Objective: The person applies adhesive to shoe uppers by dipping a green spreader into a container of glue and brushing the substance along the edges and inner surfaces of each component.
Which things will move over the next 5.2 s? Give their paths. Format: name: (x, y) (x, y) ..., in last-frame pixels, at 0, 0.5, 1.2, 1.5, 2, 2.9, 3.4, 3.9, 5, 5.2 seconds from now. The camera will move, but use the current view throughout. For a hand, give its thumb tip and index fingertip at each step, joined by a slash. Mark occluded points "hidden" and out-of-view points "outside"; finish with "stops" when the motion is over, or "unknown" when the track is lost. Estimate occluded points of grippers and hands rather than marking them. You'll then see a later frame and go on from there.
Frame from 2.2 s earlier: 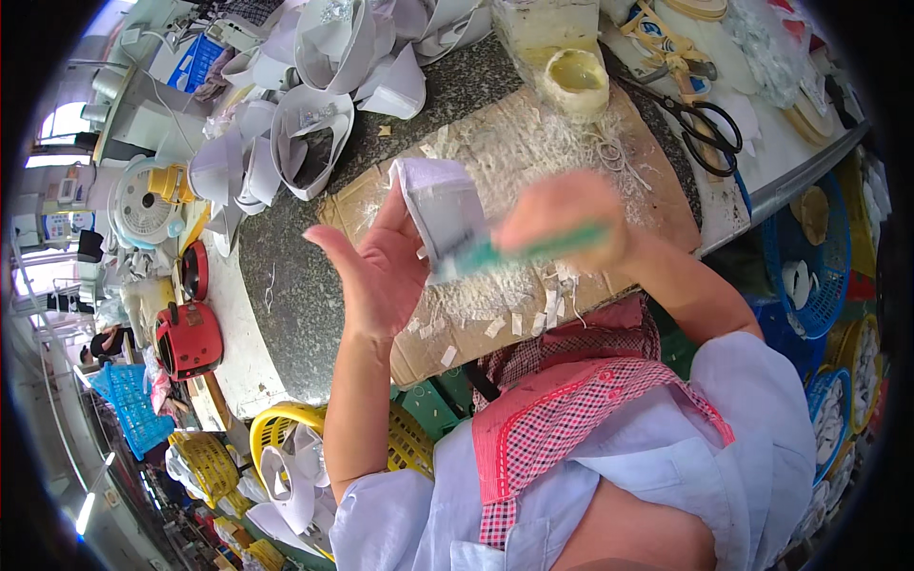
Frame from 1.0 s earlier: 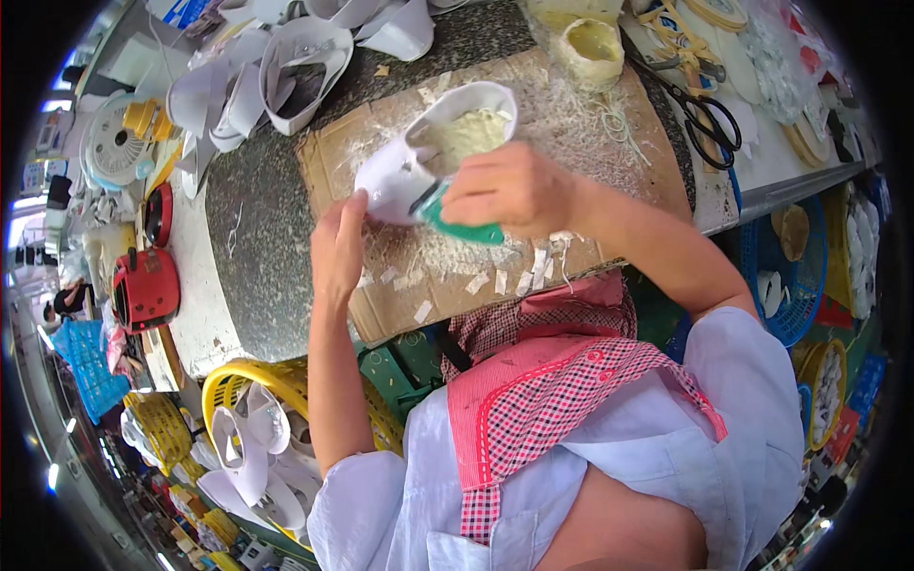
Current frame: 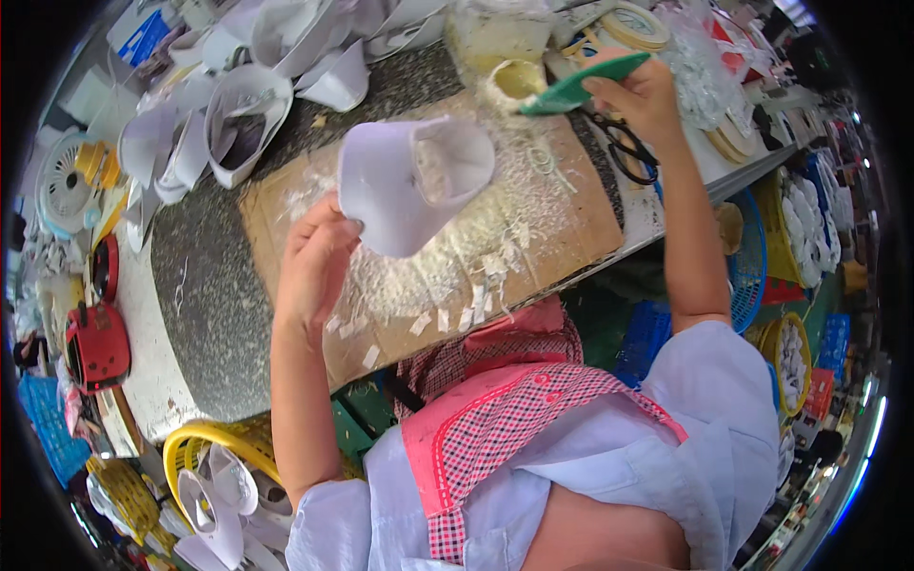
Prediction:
green glue spreader: (583, 84) (563, 93) (556, 144) (484, 203) (466, 233) (370, 142) (392, 180) (334, 203) (434, 208) (521, 154)
white shoe upper: (410, 181) (388, 157) (361, 177) (386, 183) (400, 191) (366, 188) (373, 207) (373, 237) (362, 231) (317, 212)
left hand: (350, 227)/(368, 207) (314, 168)/(329, 141) (289, 196)/(291, 149) (335, 177)/(343, 137) (342, 200)/(353, 164) (414, 281)/(418, 272) (403, 300)/(404, 279) (386, 319)/(383, 295) (370, 311)/(365, 292) (278, 276)/(276, 267)
right hand: (585, 96)/(576, 90) (582, 83)/(577, 80) (569, 139)/(565, 136) (480, 207)/(475, 190) (468, 236)/(461, 225) (369, 140)/(362, 130) (388, 167)/(381, 161) (336, 207)/(317, 199) (436, 206)/(428, 199) (526, 124)/(527, 128)

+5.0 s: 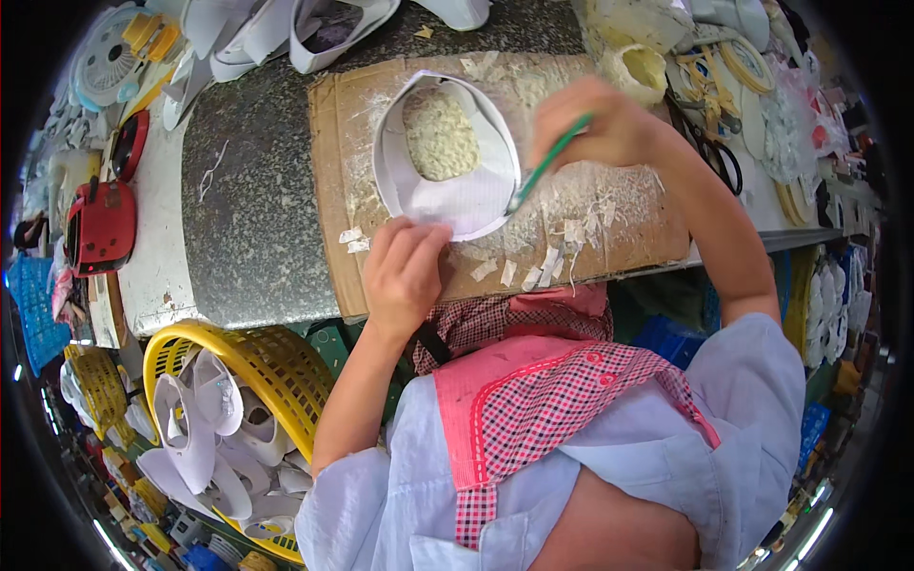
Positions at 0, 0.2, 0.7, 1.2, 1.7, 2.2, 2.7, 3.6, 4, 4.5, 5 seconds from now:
green glue spreader: (547, 163) (631, 143) (616, 136) (617, 119) (618, 142) (678, 175) (666, 81) (518, 73) (498, 81) (549, 75) (522, 108)
white shoe upper: (446, 160) (410, 124) (142, 499) (219, 543) (250, 557) hidden hidden hidden hidden hidden hidden
white shoe upper: (340, 26) (340, 26) (340, 26) (340, 26) (340, 26) outside (401, 105) (449, 151) (452, 151) (447, 135) (436, 123)
left hand: (437, 245)/(441, 223) (350, 178)/(349, 168) (163, 543)/(156, 538) (258, 563)/(259, 563) (157, 485)/(132, 494) (381, 37)/outside (356, 87)/(373, 70) (438, 194)/(441, 176) (441, 204)/(437, 191) (431, 124)/(454, 128) (328, 124)/(438, 97)
right hand: (550, 161)/(545, 151) (647, 119)/(645, 123) (643, 127)/(632, 121) (645, 116)/(633, 115) (646, 137)/(641, 126) (701, 167)/(699, 157) (672, 81)/(673, 71) (526, 76)/(521, 72) (503, 78)/(505, 79) (553, 69)/(549, 74) (529, 106)/(526, 94)

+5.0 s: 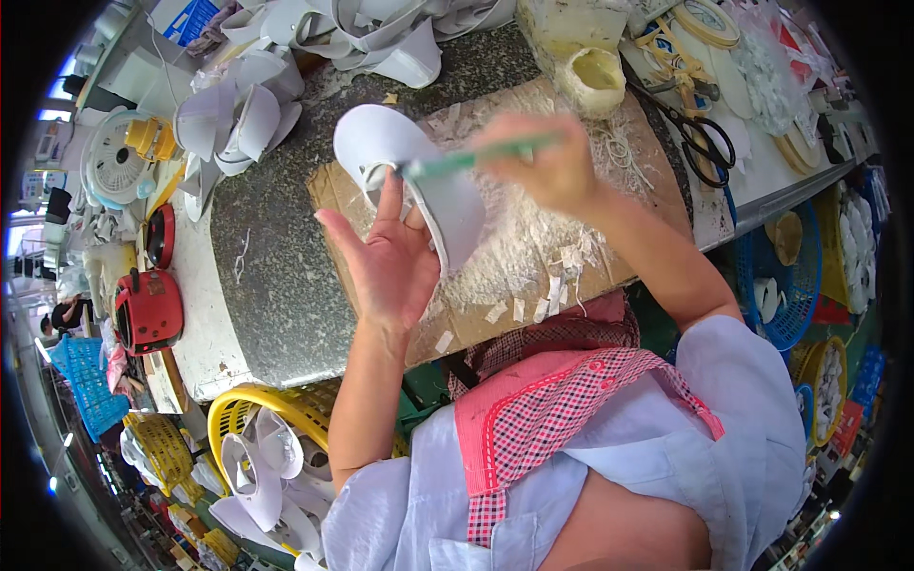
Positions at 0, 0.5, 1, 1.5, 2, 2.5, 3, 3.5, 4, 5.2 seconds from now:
green glue spreader: (478, 154) (620, 74) (581, 127) (546, 134) (562, 143) (565, 228) (535, 222) (544, 199) (527, 185) (552, 162)
white shoe upper: (414, 183) (440, 175) (445, 196) (451, 181) (472, 173) (481, 185) (490, 166) (491, 157) (475, 129) (400, 151)
left hand: (319, 212)/(405, 163) (450, 204)/(444, 192) (439, 185)/(442, 172) (276, 180)/(445, 124) (336, 110)/(474, 119) (458, 132)/(442, 161) (445, 230)/(443, 208) (439, 189)/(438, 163) (403, 159)/(402, 135) (348, 170)/(346, 123)
right hand: (484, 150)/(479, 139) (629, 70)/(632, 71) (596, 125)/(584, 118) (560, 141)/(544, 123) (566, 152)/(561, 141) (572, 233)/(566, 223) (551, 230)/(536, 219) (565, 190)/(550, 189) (538, 180)/(521, 187) (559, 170)/(551, 154)

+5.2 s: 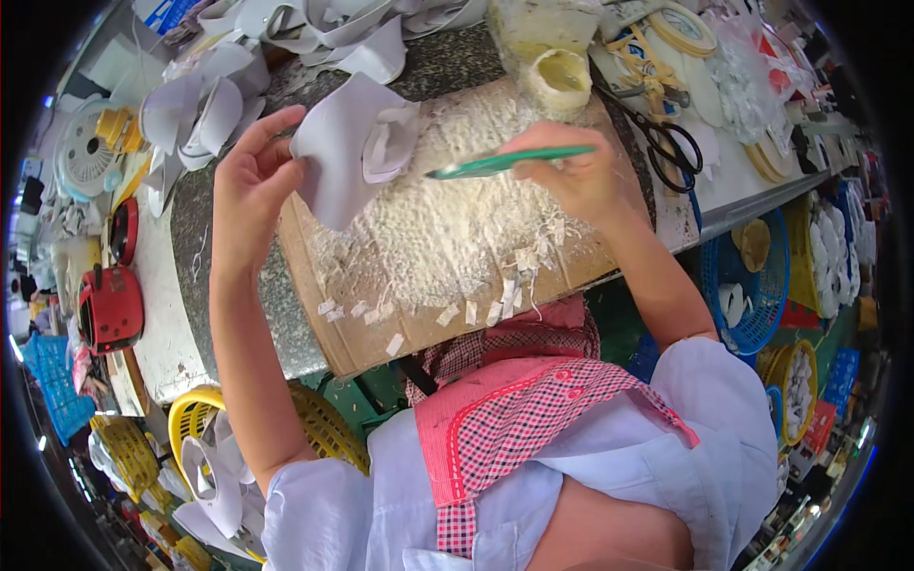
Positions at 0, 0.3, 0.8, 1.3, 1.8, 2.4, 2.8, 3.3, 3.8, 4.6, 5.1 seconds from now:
green glue spreader: (507, 161) (412, 122) (431, 159) (540, 115) (465, 144) (455, 143) (392, 213) (400, 197) (443, 203) (524, 168) (532, 171)
white shoe upper: (354, 147) (347, 130) (369, 151) (413, 158) (427, 152) (409, 179) (409, 179) (409, 187) (410, 181) (120, 386) (164, 549)
left hand: (301, 165)/(302, 118) (287, 141)/(302, 105) (306, 161)/(313, 120) (420, 249)/(423, 235) (452, 248)/(458, 233) (382, 268)/(390, 244) (384, 268)/(390, 246) (390, 280)/(390, 255) (383, 271)/(386, 251) (130, 495)/(115, 487) outside
right hand: (514, 169)/(507, 153) (419, 132)/(411, 122) (430, 166)/(426, 160) (542, 106)/(538, 80) (463, 137)/(459, 122) (454, 131)/(447, 112) (408, 214)/(381, 219) (413, 192)/(390, 198) (451, 205)/(437, 205) (543, 152)/(531, 144) (551, 151)/(542, 152)

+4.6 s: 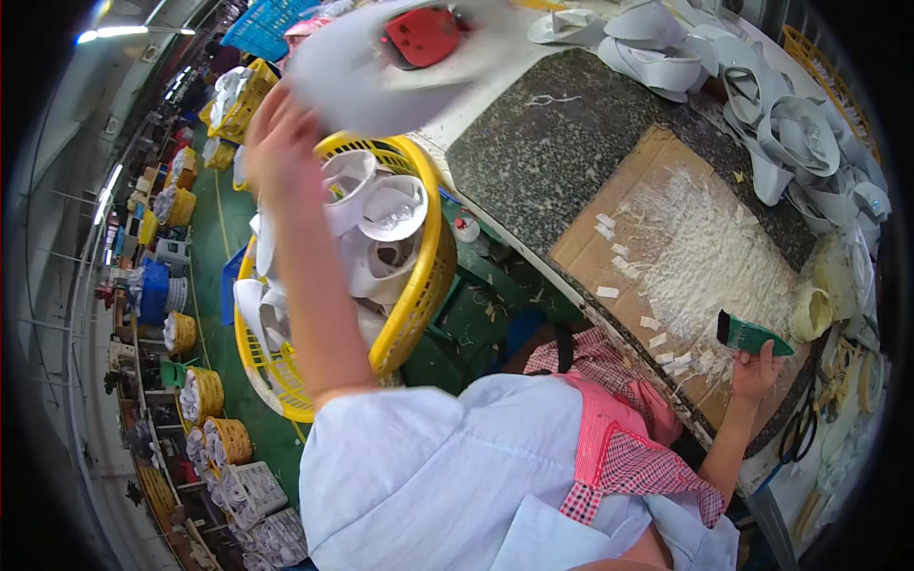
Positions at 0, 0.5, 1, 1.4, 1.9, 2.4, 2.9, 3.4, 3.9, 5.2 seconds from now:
green glue spreader: (753, 337) (753, 344) (772, 347) (792, 350) (829, 376) (818, 351) (772, 289) (735, 346) (827, 347) (824, 335)
white shoe upper: (400, 64) (205, 172) (255, 243) hidden hidden hidden hidden hidden hidden hidden
white shoe upper: (800, 138) (800, 138) (800, 138) (800, 138) (815, 145) (731, 232) (711, 275) (713, 277) (735, 237) (739, 223)
left hand: (293, 103)/(285, 84) (155, 225)/(147, 218) (228, 289)/(221, 287) (616, 106)/(638, 74) (777, 95)/(778, 106) (690, 218)/(711, 202) (674, 290)/(682, 286) (681, 299)/(690, 291) (717, 255)/(717, 227) (740, 233)/(716, 243)
right hand: (769, 343)/(770, 331) (771, 348)/(768, 343) (786, 356)/(788, 346) (804, 360)/(809, 348) (835, 383)/(839, 371) (820, 359)/(823, 348) (780, 287)/(779, 277) (740, 350)/(741, 342) (833, 353)/(834, 347) (825, 341)/(829, 340)

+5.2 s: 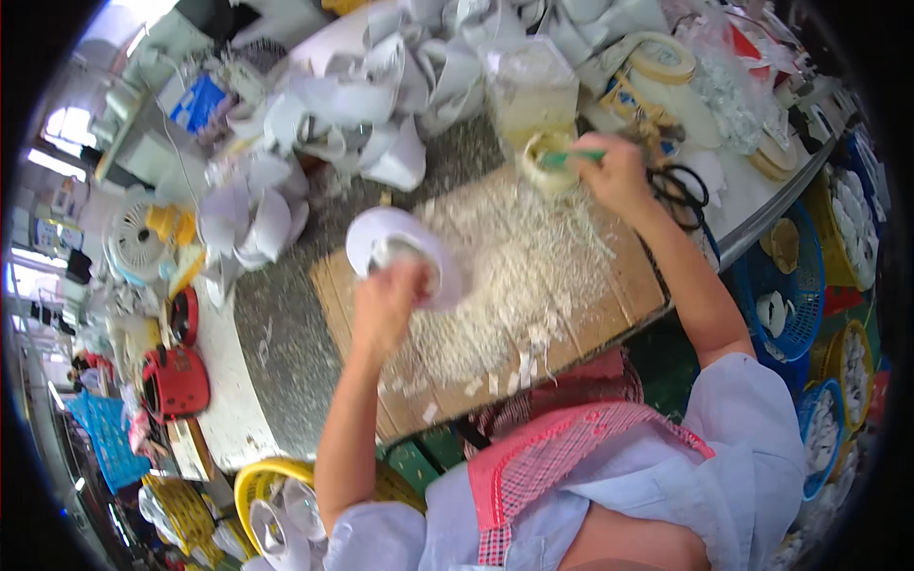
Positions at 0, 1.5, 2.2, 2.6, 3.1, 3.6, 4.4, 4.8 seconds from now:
green glue spreader: (568, 157) (502, 316) (481, 309) (473, 299) (496, 251) (556, 184) (630, 173) (504, 239)
white shoe upper: (404, 257) (439, 279) (430, 275) (424, 266) (426, 263) (428, 262) (474, 253) (449, 238)
left hand: (413, 261)/(423, 278) (319, 245)/(414, 212) (372, 319)/(371, 311) (388, 306)/(375, 299) (388, 305)/(376, 300) (388, 304)/(385, 291) (424, 286)/(430, 263) (403, 238)/(416, 215)
right hand: (575, 157)/(577, 150) (512, 300)/(504, 294) (494, 316)/(482, 308) (483, 299)/(467, 295) (505, 257)/(494, 253) (561, 188)/(553, 187) (648, 163)/(638, 164) (511, 246)/(504, 234)

